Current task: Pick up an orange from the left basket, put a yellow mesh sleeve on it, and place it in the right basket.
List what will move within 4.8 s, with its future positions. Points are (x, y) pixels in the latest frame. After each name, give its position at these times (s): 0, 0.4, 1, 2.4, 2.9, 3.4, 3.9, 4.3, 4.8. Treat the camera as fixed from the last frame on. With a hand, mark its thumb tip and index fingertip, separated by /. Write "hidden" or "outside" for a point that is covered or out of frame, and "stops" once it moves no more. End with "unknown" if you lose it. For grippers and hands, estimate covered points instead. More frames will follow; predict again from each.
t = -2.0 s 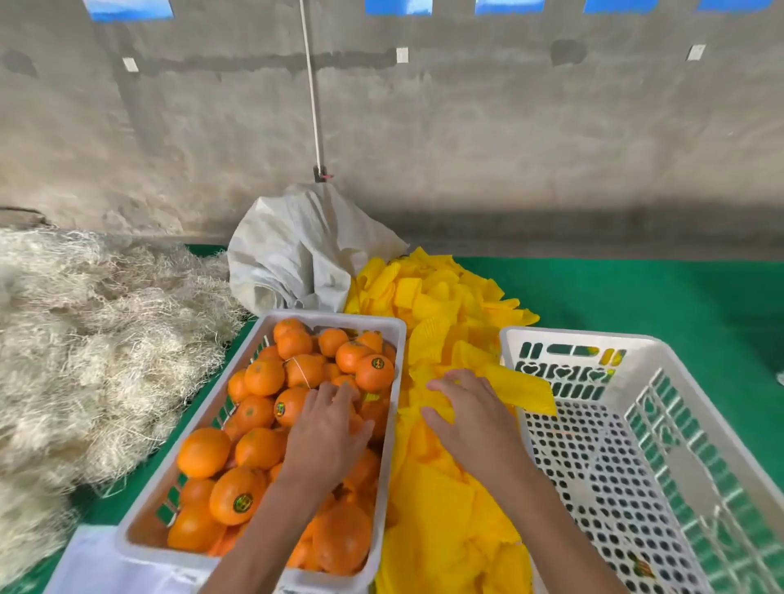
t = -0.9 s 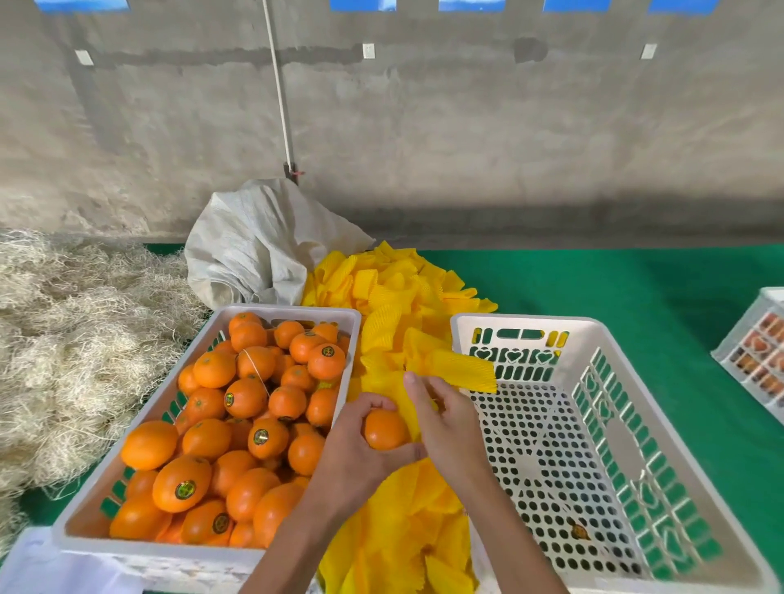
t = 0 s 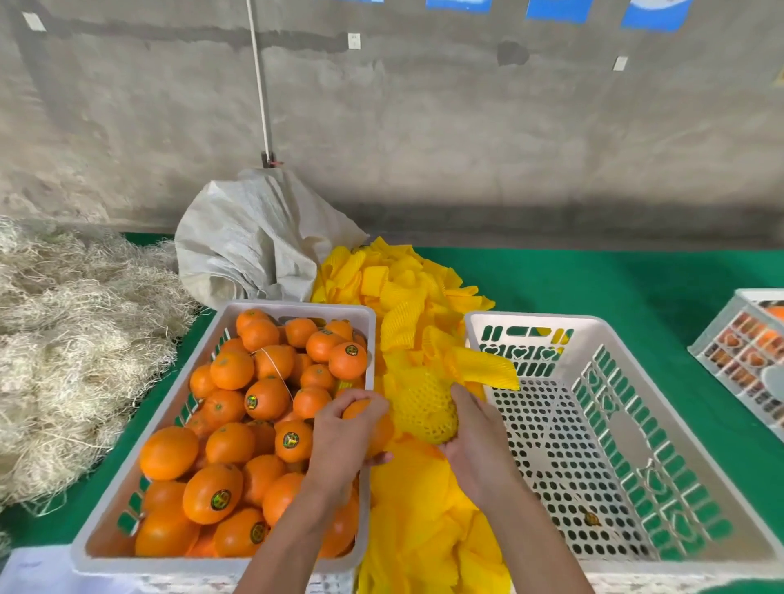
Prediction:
orange: (369, 425) (395, 433) (459, 376) (453, 393) (461, 398) (438, 395) (503, 384) (551, 393) (553, 392)
yellow mesh sleeve: (423, 404) (499, 405) (636, 369) (583, 387) (564, 394) (518, 374) (598, 376) (603, 390) (598, 389)
orange: (368, 406) (368, 406) (368, 406) (368, 406) (368, 406) (368, 406) (368, 406) (368, 406) (327, 401)
left hand: (388, 401)/(388, 400) (409, 400)/(398, 405) (454, 366)/(454, 365) (438, 377)/(457, 379) (454, 376)/(456, 378) (454, 394)/(427, 408) (472, 407)/(479, 394) (353, 415)/(343, 386) (342, 400)/(348, 396)
right hand: (446, 382)/(433, 374) (473, 357)/(439, 363) (501, 340)/(489, 331) (468, 364)/(459, 348) (458, 370)/(453, 373) (460, 392)/(433, 380) (480, 366)/(484, 361) (537, 393)/(567, 373) (496, 365)/(502, 361)

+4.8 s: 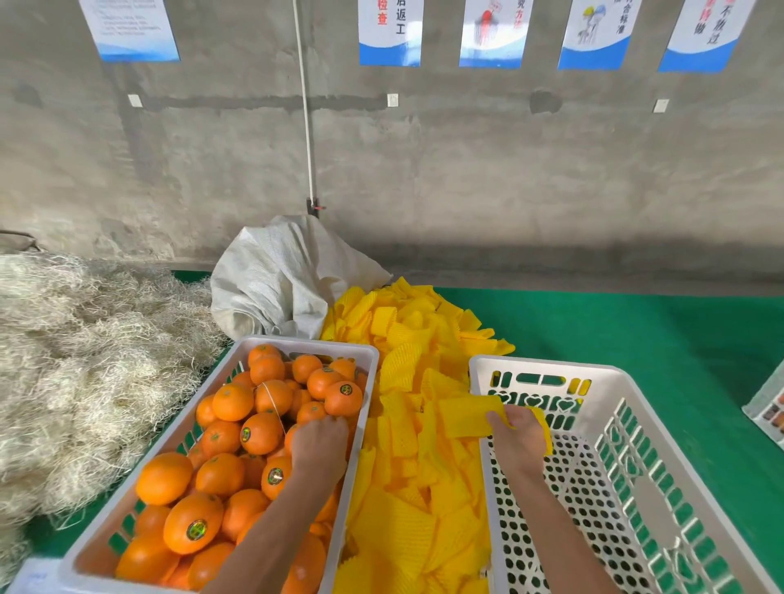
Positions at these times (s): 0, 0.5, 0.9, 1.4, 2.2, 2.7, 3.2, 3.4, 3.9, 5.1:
orange: (303, 438) (342, 406) (390, 407) (363, 420) (378, 416) (430, 420) (403, 421) (411, 412) (498, 406) (542, 496)
yellow mesh sleeve: (470, 415) (473, 395) (441, 409) (426, 424) (458, 404) (443, 432) (411, 411) (407, 413) (496, 403) (542, 495)
orange: hidden hidden (336, 450) (336, 450) (336, 450) (336, 450) (336, 450) (336, 450) hidden (400, 377)
left hand: (331, 439)/(338, 436) (355, 420)/(332, 410) (416, 410)/(395, 383) (392, 424)/(371, 402) (382, 408)/(394, 404) (426, 410)/(439, 408) (415, 434)/(406, 440) (412, 422)/(416, 421) (359, 417)/(366, 414) (416, 385)/(413, 385)
right hand: (491, 413)/(500, 410) (498, 404)/(493, 403) (417, 413)/(426, 398) (455, 416)/(443, 411) (487, 399)/(480, 423) (446, 410)/(432, 413) (411, 420)/(410, 417) (449, 410)/(445, 400) (501, 416)/(497, 417) (441, 401)/(444, 402)

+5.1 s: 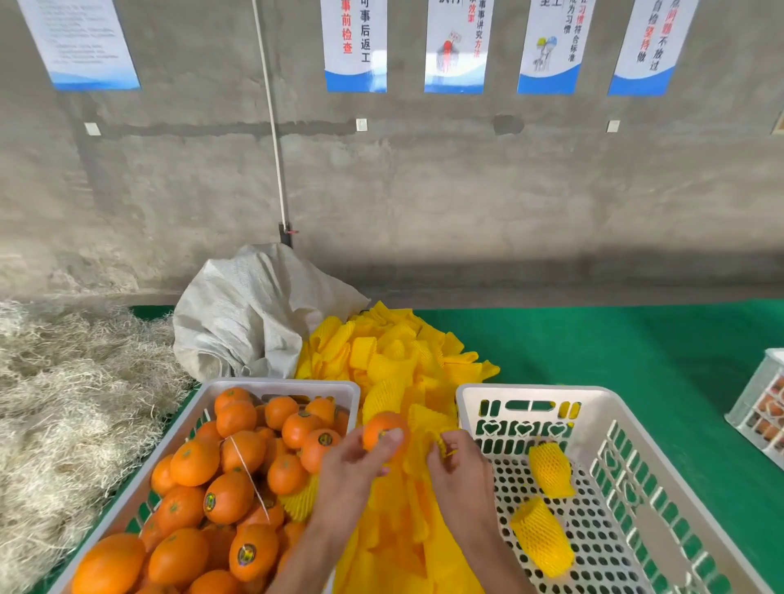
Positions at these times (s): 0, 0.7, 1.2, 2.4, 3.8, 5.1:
orange: (385, 434) (407, 418) (390, 417) (498, 457) (483, 490) (483, 490)
yellow mesh sleeve: (431, 431) (431, 416) (407, 404) (495, 451) (484, 489) (484, 489)
orange with sticker: (321, 449) (321, 449) (321, 449) (308, 434) (360, 409) (374, 421)
left hand: (403, 438)/(399, 433) (425, 428)/(418, 420) (415, 418)/(402, 431) (352, 441)/(349, 438) (375, 413)/(355, 385) (376, 410)/(375, 400)
right hand: (431, 446)/(434, 447) (434, 421)/(430, 412) (418, 426)/(418, 417) (485, 471)/(520, 454) (397, 423)/(410, 428) (423, 423)/(413, 433)

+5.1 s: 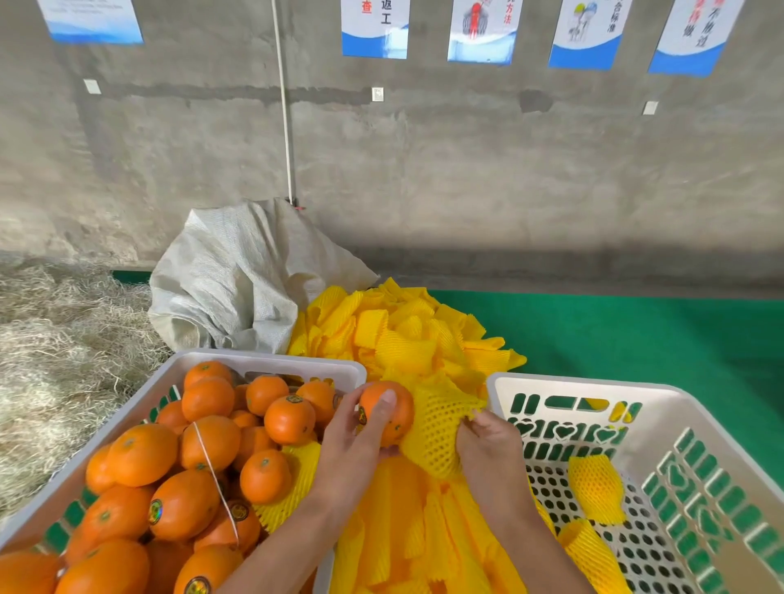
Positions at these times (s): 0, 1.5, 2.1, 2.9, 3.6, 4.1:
orange with sticker: (386, 412) (404, 419) (404, 418) (526, 472) (544, 480) (544, 480)
yellow mesh sleeve: (439, 423) (412, 416) (399, 417) (525, 472) (545, 480) (545, 480)
orange: (290, 419) (290, 419) (290, 419) (290, 419) (293, 404) (309, 411)
left hand: (388, 396)/(386, 384) (386, 394)/(404, 393) (382, 392)/(392, 391) (355, 424)/(347, 410) (317, 419)/(328, 391) (384, 406)/(395, 382)
right hand: (449, 417)/(436, 430) (408, 442)/(394, 418) (389, 463)/(418, 375) (530, 484)/(537, 447) (440, 410)/(436, 406) (412, 417)/(408, 391)

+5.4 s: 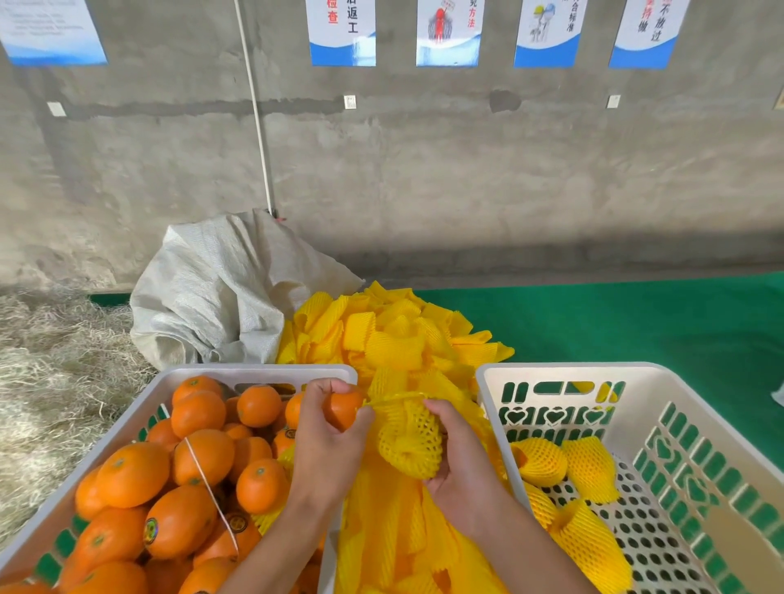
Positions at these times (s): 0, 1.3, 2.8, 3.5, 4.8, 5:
orange: (342, 407) (398, 420) (547, 451) hidden (524, 470) (524, 470)
yellow mesh sleeve: (408, 435) (426, 418) (546, 446) hidden (522, 463) (522, 463)
orange with sticker: (299, 410) (299, 410) (299, 410) (310, 419) (348, 357) (337, 358)
left hand: (367, 407)/(352, 390) (417, 416)/(395, 417) (333, 431)/(339, 411) (326, 430)/(320, 384) (368, 366)/(336, 345) (352, 365)/(325, 345)
right hand: (419, 400)/(408, 400) (436, 391)/(432, 390) (521, 455)/(570, 439) (434, 423)/(439, 425) (371, 451)/(373, 416) (375, 440)/(371, 413)

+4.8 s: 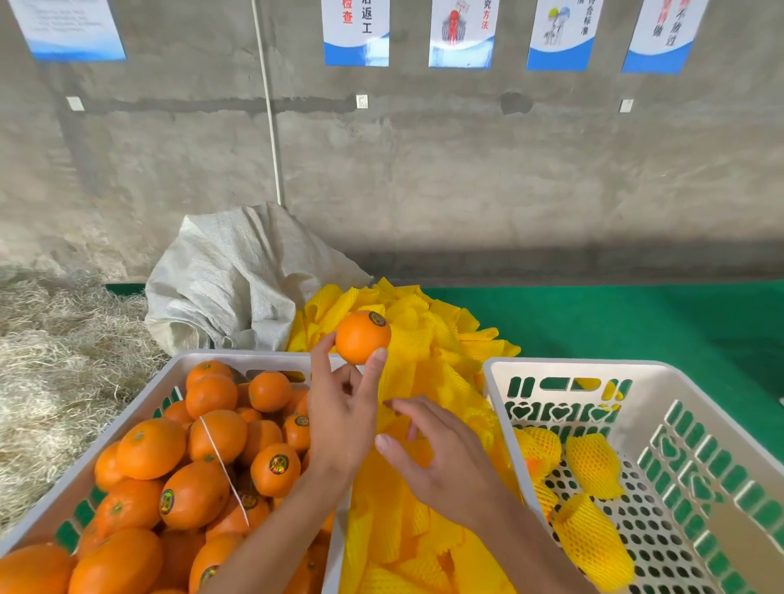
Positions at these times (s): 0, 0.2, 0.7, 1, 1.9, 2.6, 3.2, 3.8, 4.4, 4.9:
orange with sticker: (363, 337) (352, 337) (370, 370) (377, 387) (408, 400) (419, 421) (385, 393) (391, 400) (444, 385) (528, 420)
yellow mesh sleeve: hidden (392, 413) (434, 386) (429, 390) (444, 408) (437, 381) (424, 398) (403, 386) (442, 383) (526, 416)
left hand: (380, 351)/(349, 330) (364, 349)/(338, 330) (391, 383)/(363, 335) (412, 394)/(372, 351) (435, 417)/(409, 370) (439, 424)/(437, 394) (409, 391)/(391, 376) (411, 404)/(376, 380) (427, 420)/(415, 359) (410, 439)/(395, 444)
right hand: (380, 432)/(383, 400) (385, 421)/(381, 396) (446, 383)/(439, 381) (421, 405)/(431, 385) (436, 398)/(433, 382) (435, 415)/(431, 384) (423, 396)/(423, 401) (409, 402)/(409, 400) (419, 388)/(451, 362) (514, 439)/(550, 399)

